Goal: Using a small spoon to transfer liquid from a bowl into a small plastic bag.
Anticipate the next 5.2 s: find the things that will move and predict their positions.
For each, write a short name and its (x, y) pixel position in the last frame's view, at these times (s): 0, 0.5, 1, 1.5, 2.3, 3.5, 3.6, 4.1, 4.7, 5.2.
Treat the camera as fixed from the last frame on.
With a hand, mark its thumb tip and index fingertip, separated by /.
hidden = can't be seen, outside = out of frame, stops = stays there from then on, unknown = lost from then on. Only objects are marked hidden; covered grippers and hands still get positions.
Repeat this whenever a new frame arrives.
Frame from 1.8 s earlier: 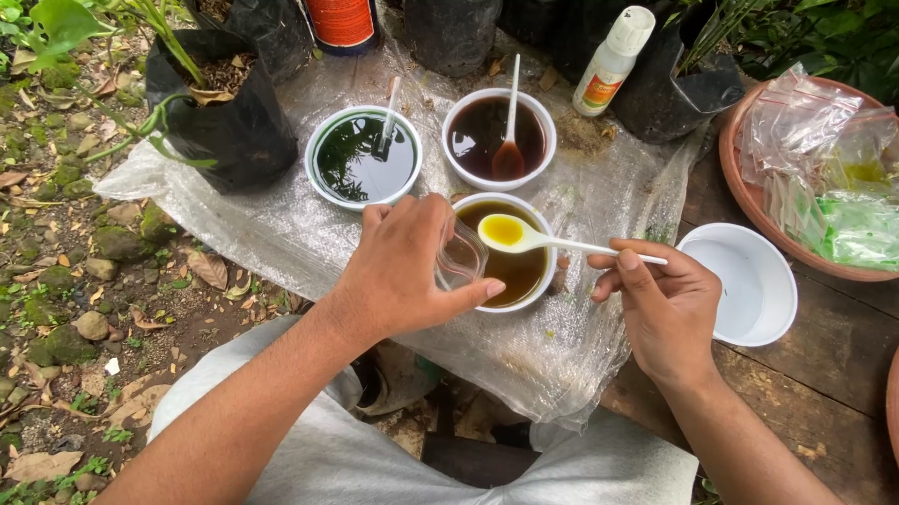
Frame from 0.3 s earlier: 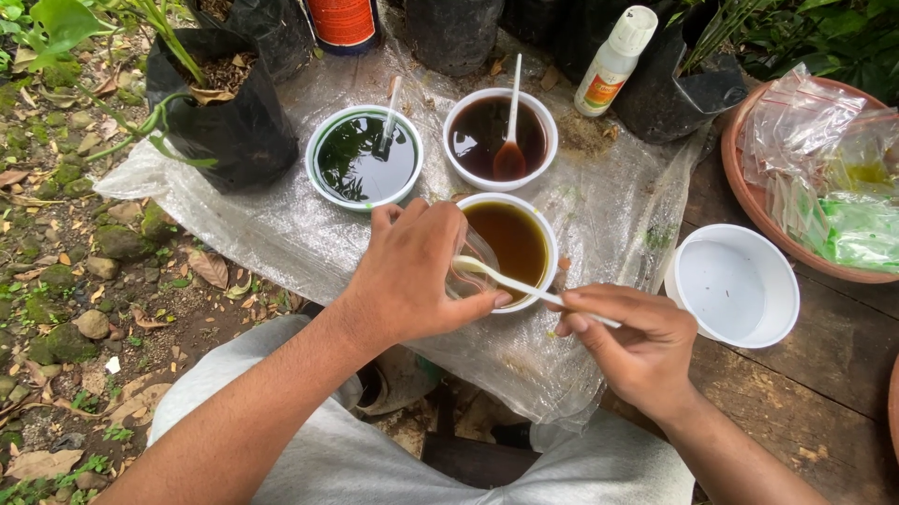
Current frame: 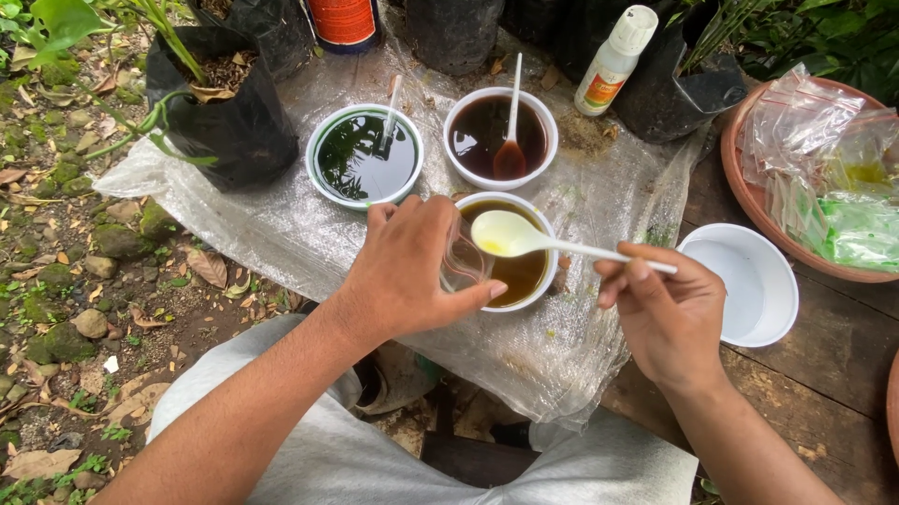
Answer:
white plastic spoon: (559, 244) (549, 246) (546, 246) (547, 246) (573, 245) (581, 237) (566, 246) (552, 244) stops
left hand: (502, 290)/(453, 248) (492, 268)/(441, 237) (494, 270)/(444, 237) (493, 272)/(442, 237) (494, 292)/(448, 251) (496, 284)/(448, 245) (494, 279)/(446, 244) stops
right hand: (629, 272)/(622, 252) (604, 255)/(592, 241) (601, 258)/(588, 241) (600, 262)/(590, 243) (642, 266)/(634, 244) (651, 244)/(635, 238) (631, 249)/(616, 240) (605, 259)/(596, 241) stops

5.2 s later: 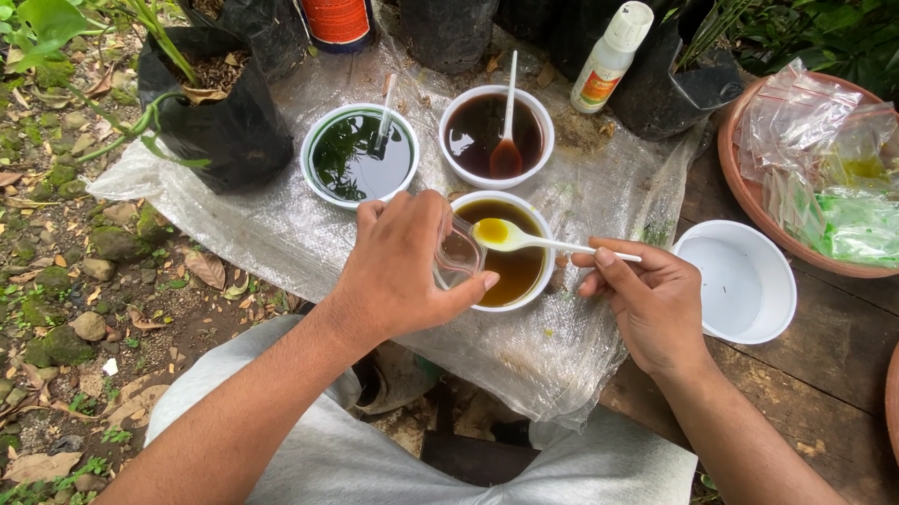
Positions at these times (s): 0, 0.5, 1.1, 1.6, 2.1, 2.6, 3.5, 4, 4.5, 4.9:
white plastic spoon: (548, 243) (552, 240) (552, 251) (521, 288) (567, 235) (550, 256) (549, 278) (579, 276) (559, 271) (536, 263)
small clear plastic bag: (459, 252) (458, 252) (459, 261) (467, 265) (460, 252) (449, 253) (429, 235) (431, 237) stops
left hand: (491, 276)/(441, 241) (492, 276)/(443, 242) (494, 281)/(446, 244) (493, 283)/(449, 250) (481, 279)/(445, 244) (485, 262)/(438, 240) (462, 230)/(422, 211) unknown
right hand: (600, 257)/(591, 240) (612, 256)/(600, 238) (626, 276)/(612, 254) (562, 321)/(557, 302) (631, 245)/(624, 236) (597, 262)/(583, 254) (581, 279)/(584, 271) (619, 287)/(609, 266) (595, 264)/(588, 269) (602, 282)/(603, 278)

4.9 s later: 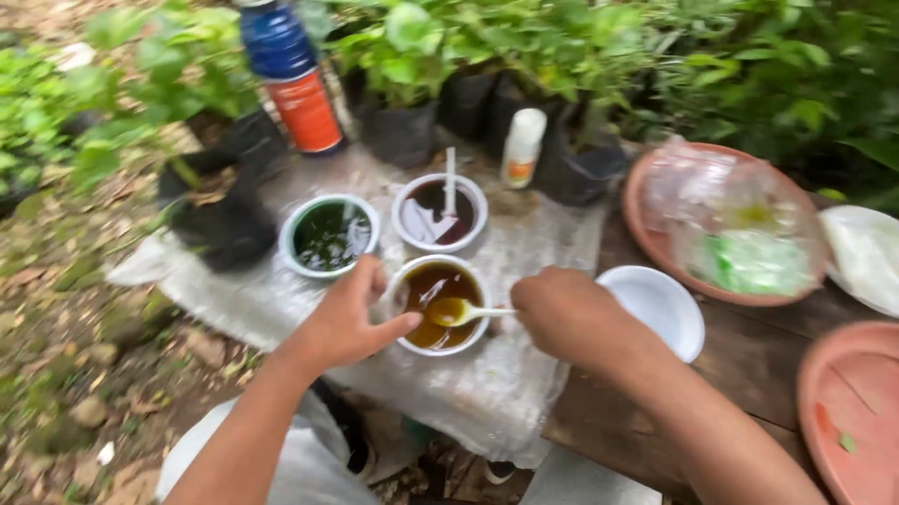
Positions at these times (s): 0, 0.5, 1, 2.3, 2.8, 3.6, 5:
white plastic spoon: (479, 311) (482, 304) (483, 304) (433, 284) (424, 292) (477, 303) (456, 270)
left hand: (418, 320)/(379, 291) (409, 315)/(384, 291) (419, 316)/(388, 290) (419, 307)/(401, 273) (412, 313)/(393, 283) (404, 313)/(377, 290) (408, 314)/(380, 291)
right hand: (532, 323)/(535, 320) (524, 306)/(526, 312) (521, 305)/(521, 310) (473, 305)/(469, 304) (465, 312)/(458, 308) (517, 307)/(521, 314) (492, 292)/(485, 287)

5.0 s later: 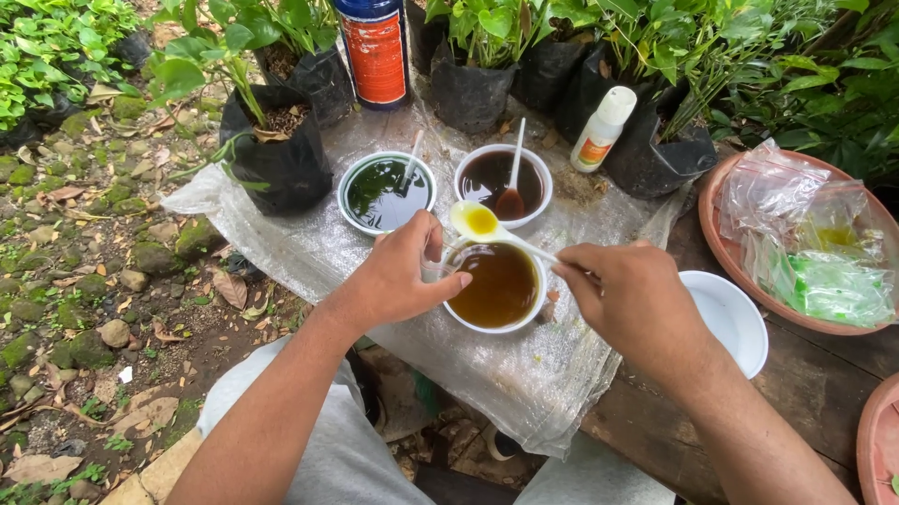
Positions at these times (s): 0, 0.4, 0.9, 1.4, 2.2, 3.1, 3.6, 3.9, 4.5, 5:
white plastic spoon: (523, 244) (491, 256) (521, 241) (530, 283) (534, 276) (517, 241) (495, 260) (513, 241) (531, 277) (529, 272)
right hand: (560, 272)/(551, 266) (527, 284)/(519, 276) (557, 269)/(548, 262) (574, 289)/(574, 300) (575, 284)/(570, 285) (560, 264)/(552, 255) (538, 283)/(533, 277) (557, 268)/(551, 263) (572, 285)/(571, 286) (575, 277)/(571, 275)

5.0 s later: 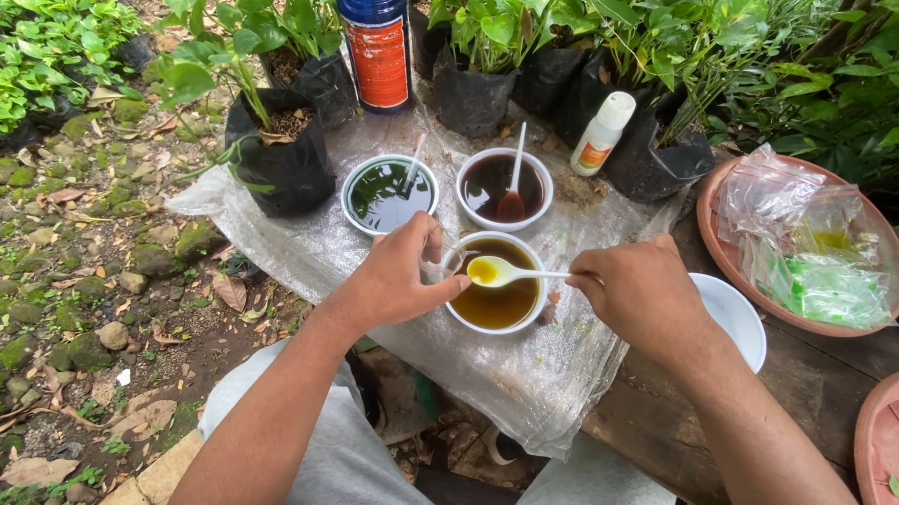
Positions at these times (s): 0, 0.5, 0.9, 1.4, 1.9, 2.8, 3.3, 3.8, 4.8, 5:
white plastic spoon: (531, 274) (529, 242) (507, 252) (508, 248) (534, 262) (519, 286) (528, 249) (498, 251) (528, 278) (525, 274)
right hand: (576, 278)/(572, 277) (576, 258)/(568, 253) (552, 269)/(546, 267) (557, 265)/(552, 261) (571, 268)/(569, 262) (559, 286)/(555, 282) (567, 258)/(564, 255) (545, 264)/(538, 265) (569, 277)/(564, 276) (563, 275)/(560, 273)

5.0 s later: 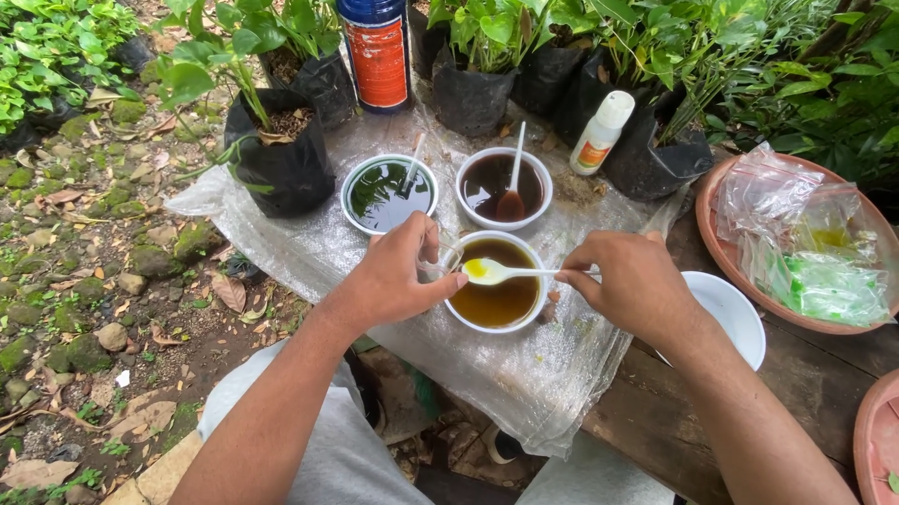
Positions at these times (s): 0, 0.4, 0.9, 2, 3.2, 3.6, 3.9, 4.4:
white plastic spoon: (525, 272) (527, 262) (528, 256) (499, 249) (522, 272) (524, 250) (525, 237) (503, 249)
right hand: (563, 272)/(560, 271) (562, 264)/(561, 263) (565, 256)/(562, 257) (545, 265)/(542, 263) (559, 272)/(558, 271) (566, 256)/(566, 255) (570, 250)/(568, 251) (549, 260)/(545, 263)

